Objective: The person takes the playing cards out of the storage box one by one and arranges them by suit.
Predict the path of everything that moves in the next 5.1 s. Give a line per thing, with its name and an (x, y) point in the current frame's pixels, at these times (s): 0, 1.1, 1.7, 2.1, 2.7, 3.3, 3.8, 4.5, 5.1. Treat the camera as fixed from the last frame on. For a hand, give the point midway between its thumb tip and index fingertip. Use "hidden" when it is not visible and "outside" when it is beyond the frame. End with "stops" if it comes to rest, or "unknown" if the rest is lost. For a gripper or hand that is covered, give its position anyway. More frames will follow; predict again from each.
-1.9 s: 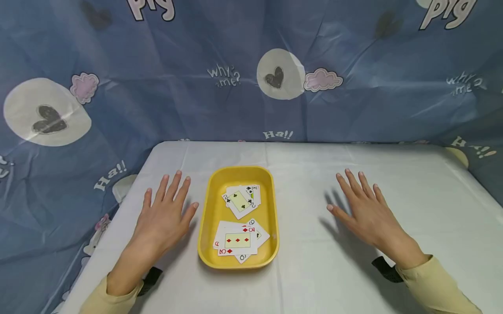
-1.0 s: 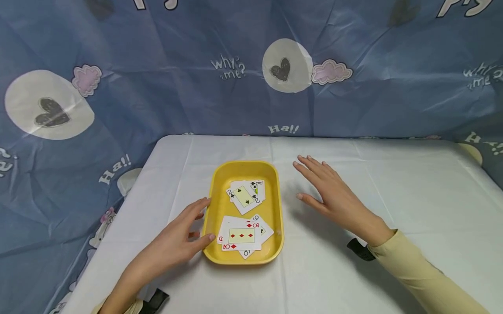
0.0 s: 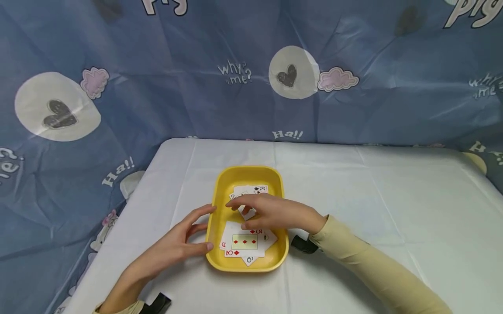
three of diamonds card: (244, 242) (241, 250) (238, 245) (238, 236) (238, 236) (234, 228) (241, 201) (283, 180) (302, 191)
right hand: (230, 218) (232, 240) (230, 230) (229, 219) (229, 220) (229, 209) (242, 182) (286, 166) (302, 179)

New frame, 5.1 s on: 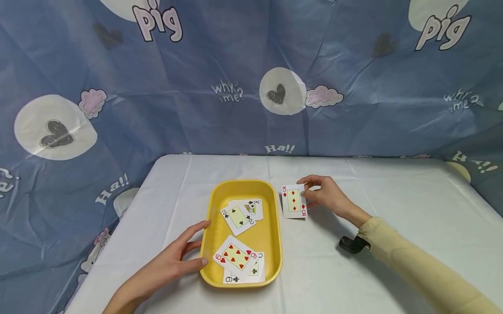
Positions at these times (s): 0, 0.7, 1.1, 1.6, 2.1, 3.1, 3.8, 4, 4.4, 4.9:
six of hearts card: (236, 256) (236, 256) (236, 256) (236, 256) (234, 261) (227, 233) (254, 198) (271, 192) (299, 188) (320, 192)
right hand: (294, 190) (291, 188) (251, 206) (224, 239) (224, 252) (219, 221) (254, 185) (271, 180) (298, 178) (318, 183)

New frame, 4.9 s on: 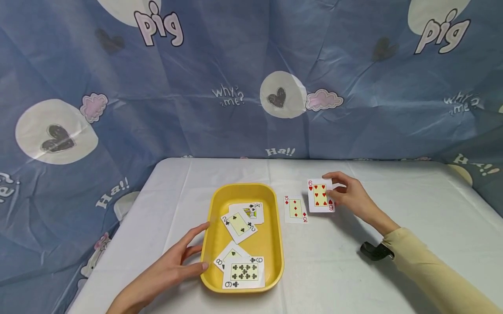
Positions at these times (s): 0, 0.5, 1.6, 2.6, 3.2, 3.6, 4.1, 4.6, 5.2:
six of hearts card: (321, 195) (326, 206) stops
nine of clubs card: (244, 272) (244, 272) (244, 272) (242, 274) (239, 271) (232, 261) (226, 229) (253, 206) (304, 193)
right hand: (319, 186) (324, 199) (247, 233) (228, 264) (228, 264) (224, 244) (226, 212) (258, 192) (309, 182)

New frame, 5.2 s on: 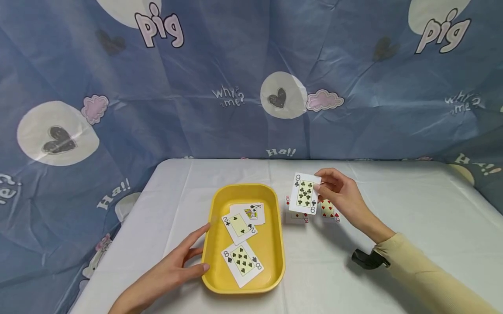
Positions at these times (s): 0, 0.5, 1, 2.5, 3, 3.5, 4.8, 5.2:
nine of clubs card: (305, 194) (339, 194) (357, 205) hidden (360, 209) stops
right hand: (309, 182) (340, 182) (357, 192) (298, 197) (244, 240) (230, 249) (227, 262) (228, 262)

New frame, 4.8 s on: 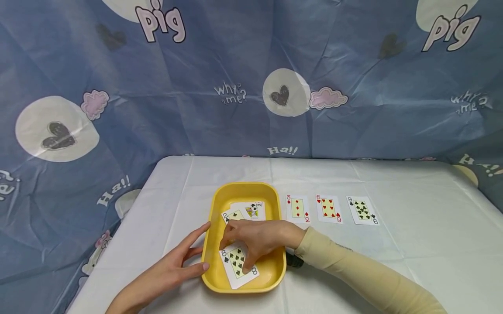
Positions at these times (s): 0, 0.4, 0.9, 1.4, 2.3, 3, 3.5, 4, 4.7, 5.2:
eight of spades card: (239, 263) (241, 264) (246, 261) (247, 262) (240, 262) (245, 219) (293, 195) (350, 187) (395, 206) (394, 209)
right hand: (227, 261) (228, 261) (226, 259) (235, 263) (229, 255) (242, 206) (292, 183) (349, 176) (389, 195) (387, 201)

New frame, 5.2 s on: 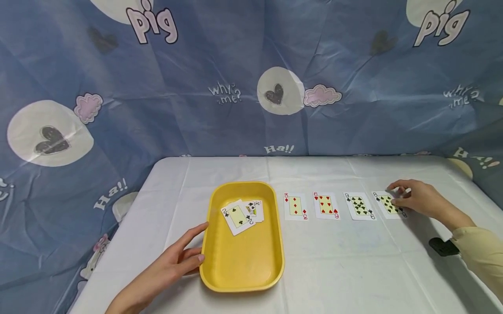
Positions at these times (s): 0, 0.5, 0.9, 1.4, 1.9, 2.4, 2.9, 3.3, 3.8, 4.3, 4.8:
two of clubs card: (238, 217) (238, 217) (238, 217) (238, 217) (238, 217) (233, 229) (232, 236) (230, 223) (229, 195) (240, 178) (275, 175)
king of spades card: (252, 210) (252, 210) (252, 210) (252, 210) (249, 221) (243, 237) (237, 235) stops
right hand: (383, 196) (357, 185) (309, 188) (247, 206) (229, 204) (227, 215) (225, 231) (221, 214) (228, 186) (243, 171) (277, 166)

